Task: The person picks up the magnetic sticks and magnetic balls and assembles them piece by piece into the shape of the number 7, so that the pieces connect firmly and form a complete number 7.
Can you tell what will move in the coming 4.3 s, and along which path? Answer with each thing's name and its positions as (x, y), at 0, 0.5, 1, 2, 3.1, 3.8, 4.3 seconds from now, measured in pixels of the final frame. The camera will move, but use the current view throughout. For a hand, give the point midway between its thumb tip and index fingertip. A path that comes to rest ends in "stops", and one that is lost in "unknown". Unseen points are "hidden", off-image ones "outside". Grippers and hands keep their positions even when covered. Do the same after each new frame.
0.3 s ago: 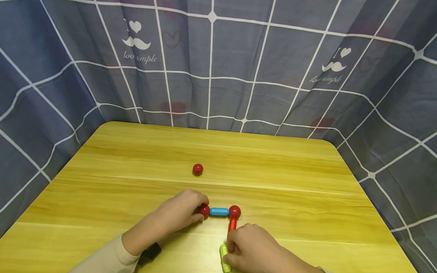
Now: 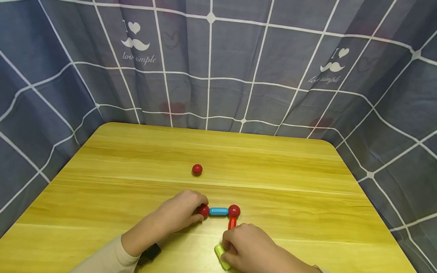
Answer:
lime green magnetic stick: (222, 256) (219, 250) (220, 248) (225, 249) (225, 249) (225, 245) (226, 245)
red magnetic ball: (197, 170) (197, 170) (197, 170) (197, 170) (199, 169) (192, 179) (191, 198)
left hand: (202, 217) (203, 217) (203, 215) (204, 212) (201, 174) (193, 182) (192, 203)
right hand: (223, 260) (221, 253) (223, 240) (225, 240) (228, 236) (226, 242) (223, 244)

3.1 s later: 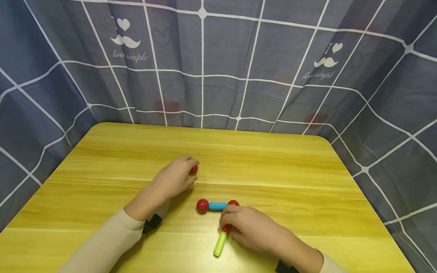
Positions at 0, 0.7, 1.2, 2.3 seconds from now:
red magnetic ball: (193, 168) (187, 178) (186, 197) (207, 248)
left hand: (195, 173) (188, 181) (186, 203) (209, 254)
right hand: (223, 235) (221, 241) (218, 243) (219, 236)

